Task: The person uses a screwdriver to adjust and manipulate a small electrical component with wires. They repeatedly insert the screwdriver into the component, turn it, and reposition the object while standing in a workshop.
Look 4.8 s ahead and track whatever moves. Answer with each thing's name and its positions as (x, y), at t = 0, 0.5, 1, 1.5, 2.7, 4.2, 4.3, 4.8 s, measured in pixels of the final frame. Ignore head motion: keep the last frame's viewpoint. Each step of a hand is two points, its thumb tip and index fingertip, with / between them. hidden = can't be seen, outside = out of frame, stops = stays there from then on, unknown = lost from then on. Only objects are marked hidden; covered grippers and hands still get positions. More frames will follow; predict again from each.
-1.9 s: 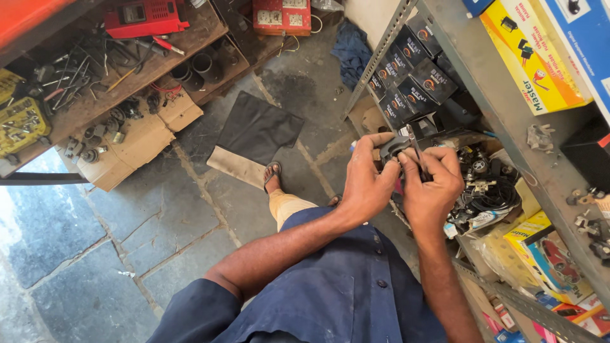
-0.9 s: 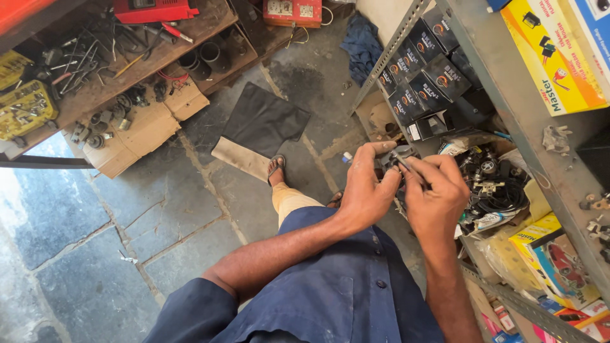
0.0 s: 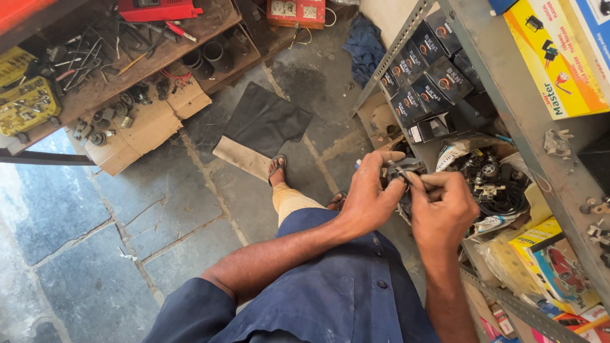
green-handled screwdriver: (417, 188) (441, 183) (446, 185) (459, 240) (470, 233) (462, 226) (461, 223) (459, 217)
black switch housing with wires: (400, 175) (405, 180) (407, 180) (398, 169) (386, 160) (391, 162) stops
left hand: (400, 178)/(398, 153) (399, 185)/(403, 163) (405, 185)/(413, 161) (393, 165)/(400, 143) (386, 159)/(394, 137) (388, 162)/(394, 138) stops
right hand: (411, 174)/(428, 179) (410, 181)/(426, 180) (413, 186)/(427, 176) (442, 236)/(437, 212) (493, 265)/(533, 277) (477, 253)/(531, 272) (475, 253)/(537, 268) (473, 262)/(565, 267)

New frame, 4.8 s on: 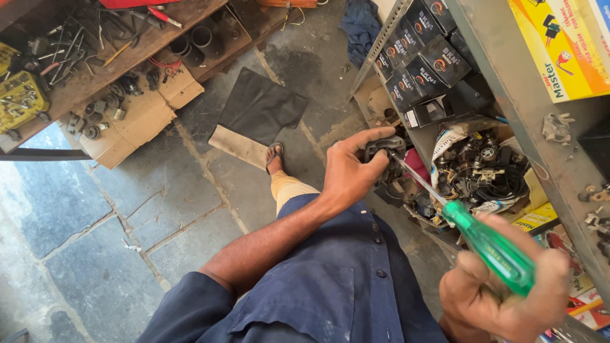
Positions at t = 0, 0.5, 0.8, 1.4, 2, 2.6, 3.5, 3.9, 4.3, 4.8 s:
green-handled screwdriver: (452, 209) (448, 211) (446, 211) (444, 207) (439, 210) (440, 205) (431, 197) (417, 197) (411, 196) (406, 200)
black switch housing with wires: (386, 153) (384, 152) (385, 153) (383, 152) (382, 156) (381, 152) (369, 143) (364, 140) (368, 141) (373, 146)
left hand: (382, 153)/(390, 129) (381, 150)/(388, 127) (381, 151)/(389, 128) (381, 153)/(388, 130) (377, 157)/(386, 133) (378, 151)/(385, 129) (366, 143)/(371, 121) (361, 138)/(368, 107) (362, 140)/(375, 108) (367, 142)/(381, 111)
right hand: (465, 255)/(560, 262) (474, 259)/(544, 266) (475, 263)/(534, 258) (476, 255)/(550, 254) (455, 250)/(519, 253) (455, 258)/(524, 263) (455, 237)/(495, 232) (424, 222)/(435, 201) (419, 215)/(425, 210) (408, 220)/(416, 208)

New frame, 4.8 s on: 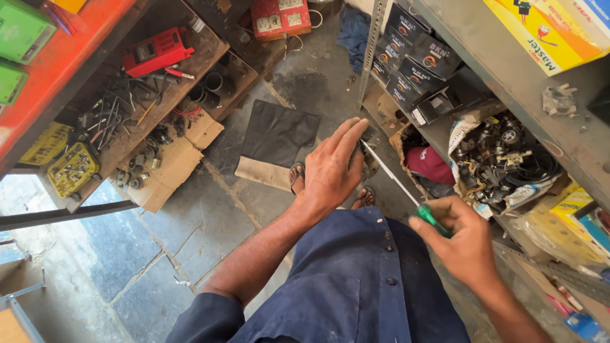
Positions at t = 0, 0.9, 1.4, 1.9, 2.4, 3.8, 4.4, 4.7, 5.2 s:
green-handled screwdriver: (413, 200) (416, 205) (411, 200) (406, 200) (430, 206) (416, 197) (421, 196) (423, 196) (427, 188)
black switch housing with wires: (363, 154) (366, 159) (365, 156) (358, 143) (352, 135) (359, 136) (360, 134) (361, 131) (360, 127)
left hand: (358, 152)/(363, 121) (361, 157)/(369, 129) (362, 150)/(368, 120) (353, 143)/(358, 111) (351, 136)/(358, 112) (375, 137)/(371, 118) (372, 136)/(373, 119) stops
right hand: (417, 220)/(425, 206) (427, 220)/(429, 207) (415, 218)/(423, 196) (418, 214)/(406, 202) (440, 229)/(441, 204) (430, 227)/(422, 198) (447, 229)/(423, 199) (442, 224)/(421, 195) (442, 222)/(427, 192)

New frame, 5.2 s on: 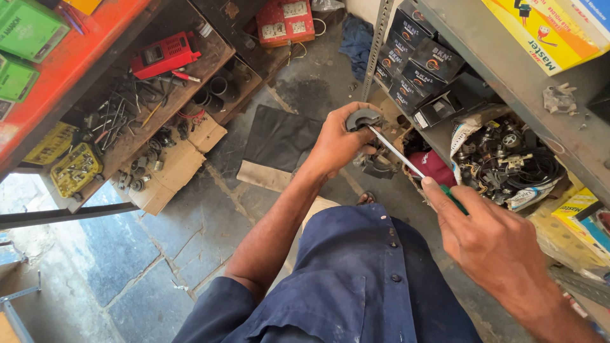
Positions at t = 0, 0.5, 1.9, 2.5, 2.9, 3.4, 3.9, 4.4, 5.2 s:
green-handled screwdriver: (430, 182) (430, 184) (410, 189) (409, 188) (407, 189) (403, 193) (404, 192) (403, 196) (465, 203)
black switch housing with wires: (364, 125) (364, 127) (359, 123) (360, 125) (354, 131) (357, 133) (355, 137) (352, 138) (352, 143)
left hand: (376, 133)/(380, 115) (375, 133)/(377, 118) (356, 124)/(366, 102) (356, 130)/(368, 103) (351, 137)/(361, 112) (353, 139)/(364, 114) (352, 141)/(361, 117) (348, 141)/(358, 119) (362, 150)/(368, 131)
right hand: (444, 216)/(430, 185) (452, 213)/(432, 183) (418, 203)/(410, 190) (416, 209)/(416, 186) (413, 206)/(423, 184) (417, 205)/(409, 187) (406, 213)/(411, 190) (420, 198)/(399, 189) (495, 241)/(528, 234)

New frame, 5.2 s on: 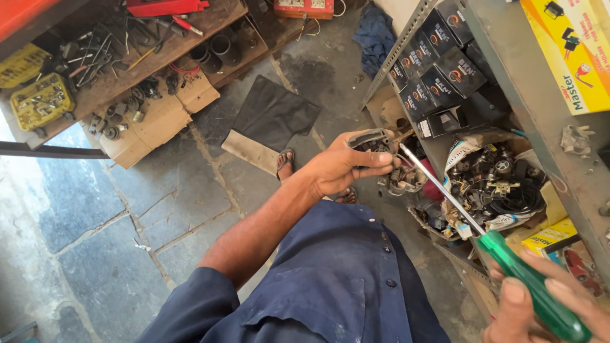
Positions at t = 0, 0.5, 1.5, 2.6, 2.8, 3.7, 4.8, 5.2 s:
green-handled screwdriver: (484, 235) (445, 222) (429, 219) (412, 211) (407, 213) (396, 207) (405, 210) (410, 211)
left hand: (385, 157)/(393, 137) (387, 161)/(390, 140) (379, 156)/(379, 137) (371, 147)/(378, 128) (372, 149)/(378, 129) (369, 143)/(380, 123) (376, 146)/(380, 127) (387, 146)/(393, 124)
right hand: (510, 280)/(543, 280) (464, 263)/(500, 257) (445, 247)/(460, 227) (435, 230)/(417, 219) (410, 233)/(421, 212) (398, 233)/(405, 221) (406, 235)/(408, 209) (413, 235)/(413, 211)

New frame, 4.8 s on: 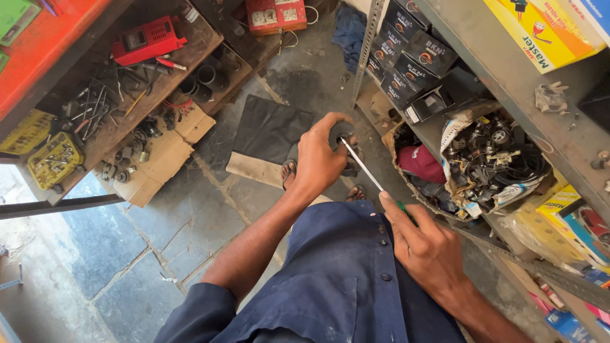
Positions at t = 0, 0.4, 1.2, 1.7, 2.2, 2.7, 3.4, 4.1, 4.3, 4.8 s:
green-handled screwdriver: (386, 194) (388, 195) (400, 201) (401, 213) (488, 182) (486, 181) (481, 172) (408, 207) (408, 205) (406, 190)
black switch housing with wires: (342, 136) (349, 133) (354, 136) (350, 144) (371, 177) (391, 189) (411, 205) (399, 195) stops
left hand: (348, 139)/(347, 120) (357, 137)/(356, 115) (359, 141)/(364, 120) (374, 151)/(367, 129) (350, 114)/(382, 148) (367, 123)/(405, 151) (392, 168)/(425, 171) (394, 153)/(421, 158) (400, 156)/(425, 160) (395, 149)/(416, 152)
right hand: (393, 219)/(387, 193) (395, 217)/(391, 194) (408, 227)/(404, 202) (412, 231)/(398, 218) (427, 209)/(455, 203) (431, 194)/(459, 194) (425, 185)/(455, 192) (399, 202)/(396, 190) (399, 202)/(394, 187) (386, 186)/(399, 186)

